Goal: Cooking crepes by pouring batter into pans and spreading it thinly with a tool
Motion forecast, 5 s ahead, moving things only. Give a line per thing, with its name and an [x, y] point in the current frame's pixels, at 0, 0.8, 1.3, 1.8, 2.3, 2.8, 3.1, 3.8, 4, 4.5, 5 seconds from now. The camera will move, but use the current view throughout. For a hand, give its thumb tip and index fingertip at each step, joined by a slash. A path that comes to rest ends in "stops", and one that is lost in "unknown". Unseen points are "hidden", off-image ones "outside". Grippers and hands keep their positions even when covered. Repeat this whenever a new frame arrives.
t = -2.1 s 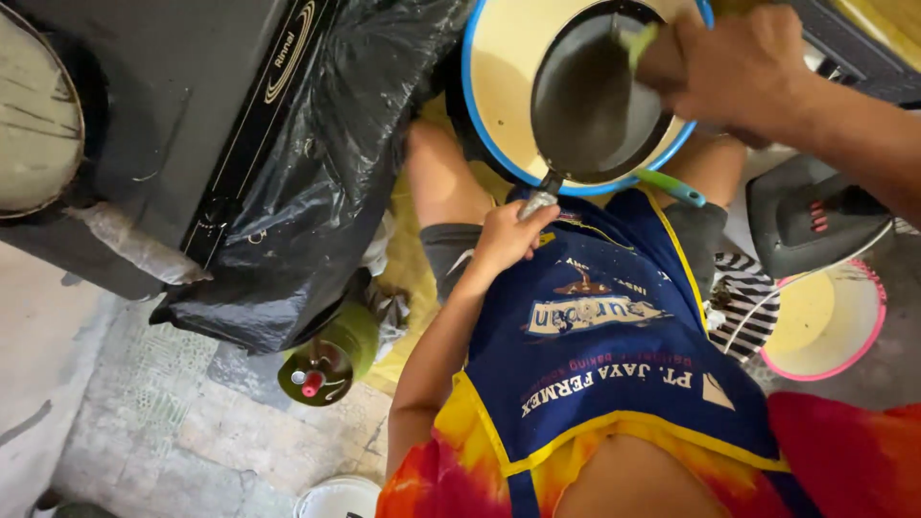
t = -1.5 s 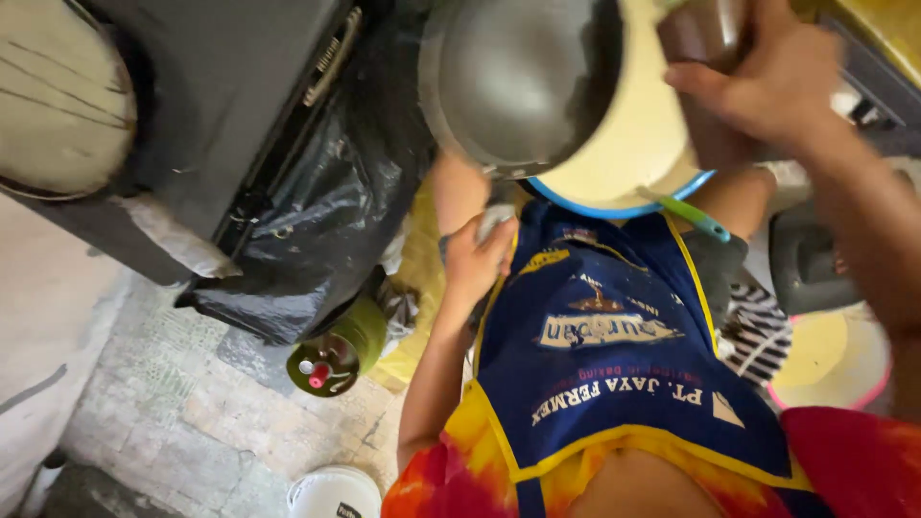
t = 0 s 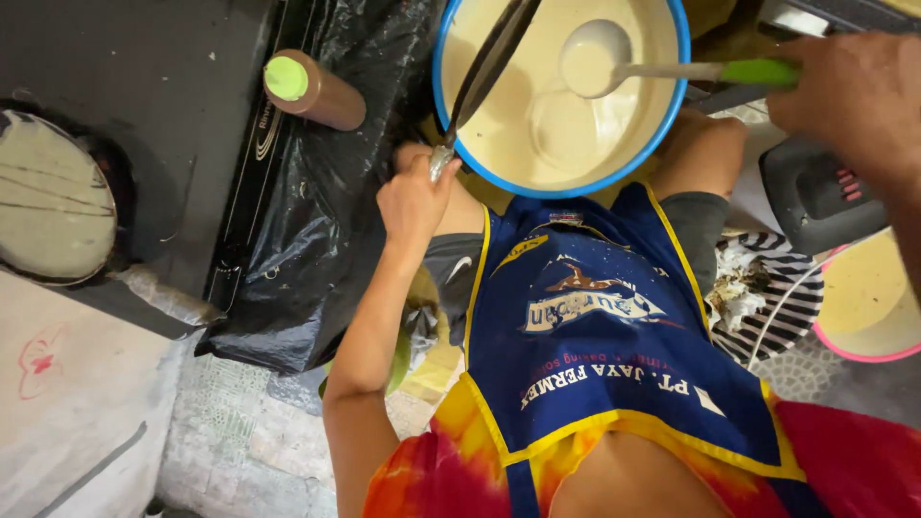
black crepe pan with foil-wrapped handle: [489, 65] [474, 51] [535, 35] [581, 78] [602, 63] [574, 62] [547, 71] [529, 21] [518, 9] outside outside
ladle with green handle: [669, 69] [576, 3] [579, 71] [626, 61] [682, 25] [648, 121] [629, 147] [655, 177] stops
left hand: [456, 165]/[429, 169] [456, 166]/[478, 185] [513, 146]/[525, 170] [531, 172]/[516, 186] [535, 192]/[530, 205] [470, 183]/[451, 166] [481, 173]/[463, 174] [481, 165]/[469, 171] [488, 170]/[473, 171] [389, 47]/[414, 73] outside
right hand: [782, 99]/[770, 51] [687, 50]/[670, 8] [697, 116]/[679, 91] [700, 133]/[705, 91] [743, 115]/[758, 64] [702, 155]/[720, 148] [647, 165]/[662, 136] [486, 92]/[510, 98] outside outside outside

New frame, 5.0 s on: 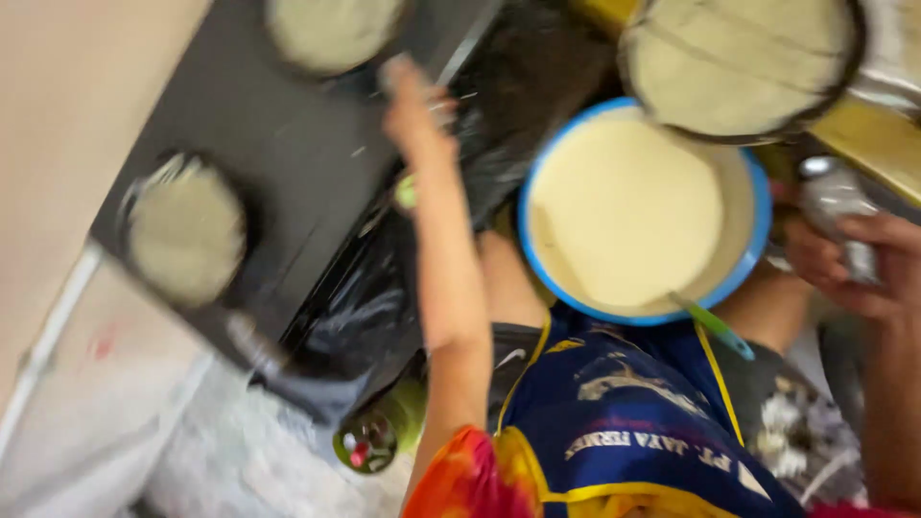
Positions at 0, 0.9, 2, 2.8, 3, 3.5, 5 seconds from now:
black crepe pan with foil-wrapped handle: [334, 26] [276, 26] stops
black crepe pan with foil-wrapped handle: [741, 60] hidden [520, 223] [628, 241] [426, 202] [498, 210] [577, 182]
chocolate squeeze bottle with green cap: [406, 193] [406, 193] [667, 273] [754, 268] [600, 188] [422, 178] [422, 178]
ladle with green handle: [711, 324] [711, 324] [711, 324] [711, 324] [711, 324] hidden [720, 220]
left hand: [404, 67]/[428, 83] [562, 246]/[578, 242] [516, 344]/[507, 362] [575, 340]/[561, 350] [482, 340]/[471, 344] [510, 358]/[483, 362] [532, 256]/[531, 275]

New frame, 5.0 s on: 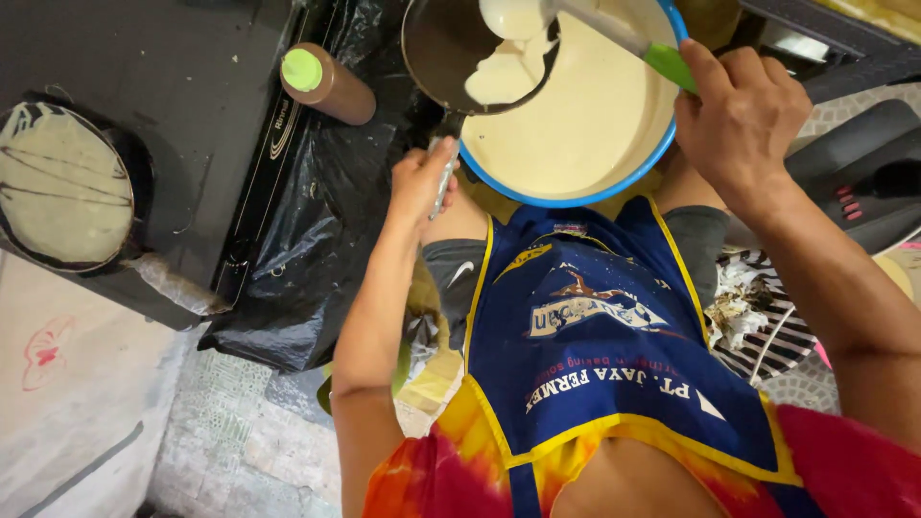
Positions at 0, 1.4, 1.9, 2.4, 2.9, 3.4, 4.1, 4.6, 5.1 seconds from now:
black crepe pan with foil-wrapped handle: [479, 46] [588, 69] [610, 69] [609, 70] [616, 74] [589, 76] [522, 61] [570, 59] [583, 58]
ladle with green handle: [612, 29] [703, 60] [692, 39] [667, 57] [661, 31] [688, 56] [670, 102] [671, 51] [630, 59]
left hand: [451, 141]/[458, 167] [524, 195]/[516, 207] [538, 202]/[542, 213] [541, 203]/[544, 214] [542, 205]/[546, 218] [529, 204]/[521, 214] [479, 190]/[461, 203] [507, 179]/[498, 194] [513, 176]/[507, 188]
right hand: [696, 87]/[684, 42] [764, 138]/[775, 90] [748, 125]/[769, 70] [750, 143]/[755, 93] [727, 117]/[727, 65] [746, 145]/[762, 97] [721, 173]/[734, 141] [740, 146]/[737, 104] [724, 149]/[700, 119]

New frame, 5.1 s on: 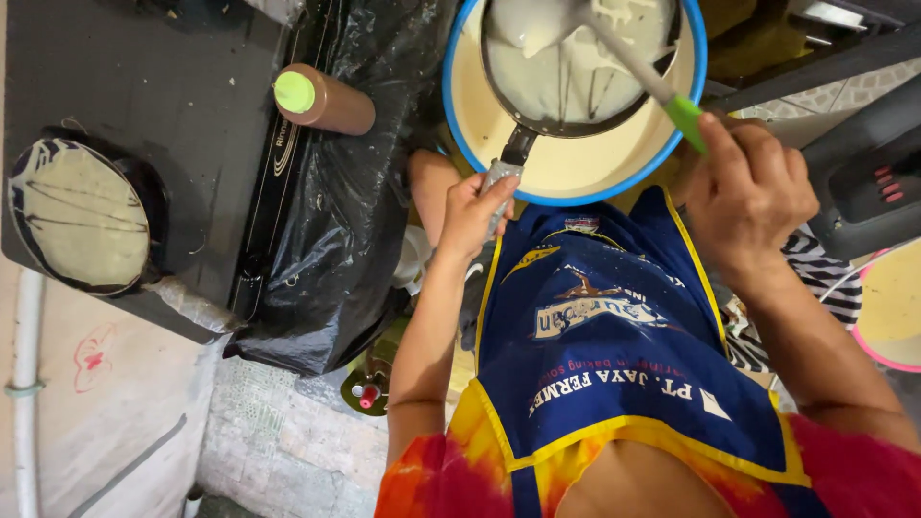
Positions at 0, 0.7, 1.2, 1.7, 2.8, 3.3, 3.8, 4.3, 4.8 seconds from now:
black crepe pan with foil-wrapped handle: [578, 55] [580, 67] [527, 62] [161, 311] [87, 227] [86, 221] [92, 230] stops
black crepe pan with foil-wrapped handle: [81, 216] [81, 216] [81, 216] hidden outside [447, 32] [308, 127] [198, 201] [295, 177]
chocolate squeeze bottle with green cap: [324, 101] [324, 101] [324, 101] [324, 101] [324, 101] [324, 101] [324, 101] [324, 101] [406, 100]
ladle with green handle: [626, 58] [662, 137] [636, 174] hidden [662, 181] stops
left hand: [513, 180]/[508, 191] [483, 196]/[463, 176] [495, 197]/[493, 204] [302, 382]/[302, 380] [185, 303]/[185, 315] [162, 307]/[197, 293] [272, 253]/[257, 272] [403, 267]/[398, 264] [398, 284]/[400, 312]
right hand: [732, 148]/[704, 118] [724, 177]/[718, 159] [639, 182]/[655, 176] [321, 283]/[323, 270] [766, 50]/[702, 36] outside unknown

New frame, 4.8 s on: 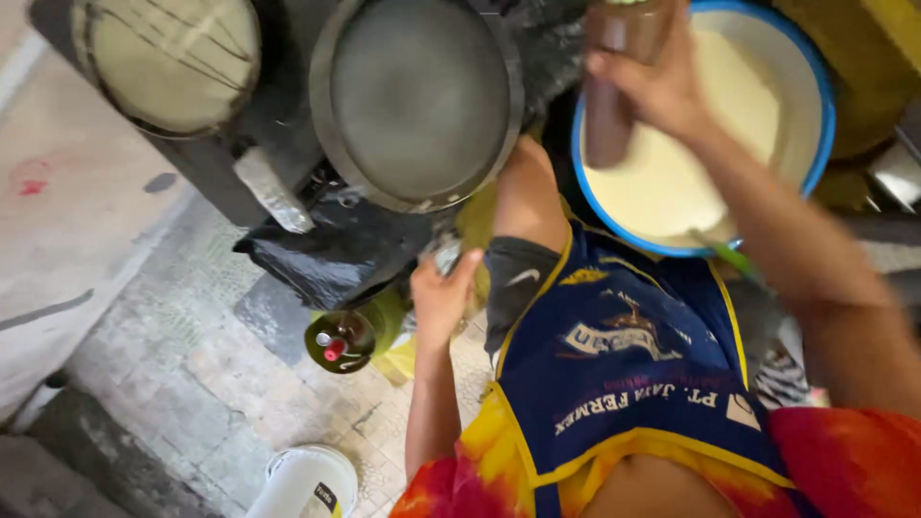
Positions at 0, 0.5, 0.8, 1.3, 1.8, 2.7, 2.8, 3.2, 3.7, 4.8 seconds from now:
black crepe pan with foil-wrapped handle: [417, 98] [720, 164] [704, 151] [220, 109] [643, 128] [679, 103] [689, 104] [653, 68] [679, 69] [777, 145]
chocolate squeeze bottle with green cap: [616, 79] [789, 230] [820, 253] [503, 58] [482, 54] stops
ladle with green handle: [725, 253] [725, 253] [725, 253] [726, 250] [727, 247] [827, 161] [815, 152] [834, 92] [806, 154] [836, 141]
left hand: [477, 253]/[466, 281] [643, 265]/[615, 279] [630, 258]/[606, 271] [446, 266]/[448, 272] [578, 261]/[549, 269] [607, 170]/[581, 194] [617, 165]/[596, 195] [588, 157]/[583, 191] [649, 184]/[642, 210] [660, 234]/[641, 250]
right hand: [590, 73]/[636, 12] [743, 227]/[795, 195] [753, 239]/[793, 209] [483, 99]/[527, 18] [746, 259]/[745, 261] [887, 251]/[909, 196] [868, 234]/[891, 185] [874, 186]/[899, 136] [867, 251]/[877, 206] [849, 241]/[886, 203]

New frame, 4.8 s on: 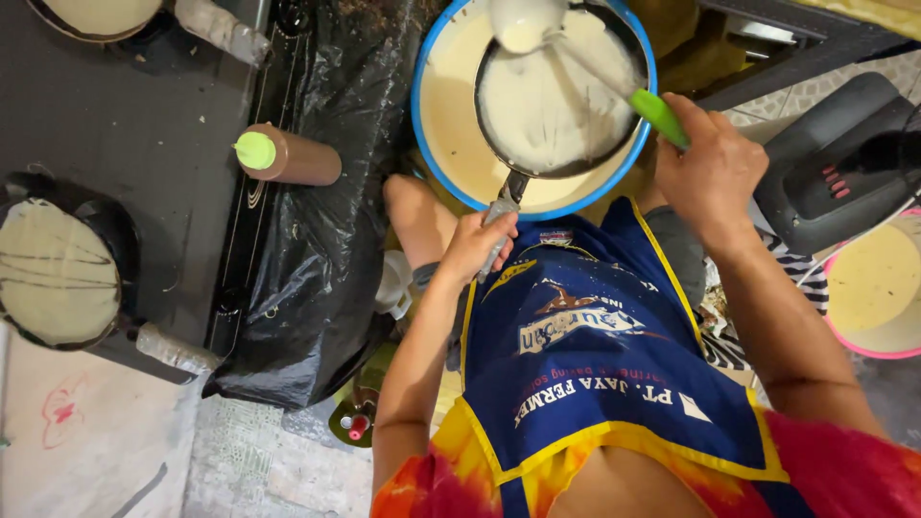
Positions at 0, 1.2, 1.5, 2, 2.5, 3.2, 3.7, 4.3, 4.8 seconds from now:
black crepe pan with foil-wrapped handle: [98, 14] [98, 14] hidden hidden hidden outside outside outside hidden
black crepe pan with foil-wrapped handle: [561, 92] [515, 108] [512, 93] [486, 104] [463, 56] [193, 23] outside outside outside
ladle with green handle: [593, 69] [614, 146] [610, 166] [598, 187] [620, 198] stops
left hand: [514, 215]/[511, 235] [443, 213]/[420, 220] [446, 205]/[423, 208] [463, 212]/[442, 224] [457, 205]/[441, 215] [335, 99]/[365, 121] [206, 12]/[243, 15] [462, 168]/[511, 173] [505, 127]/[523, 126]
right hand: [669, 140]/[675, 93] [662, 181]/[654, 157] [641, 180]/[640, 172] [610, 210]/[608, 182] [349, 133]/[348, 111] outside [654, 46]/[608, 50] outside outside

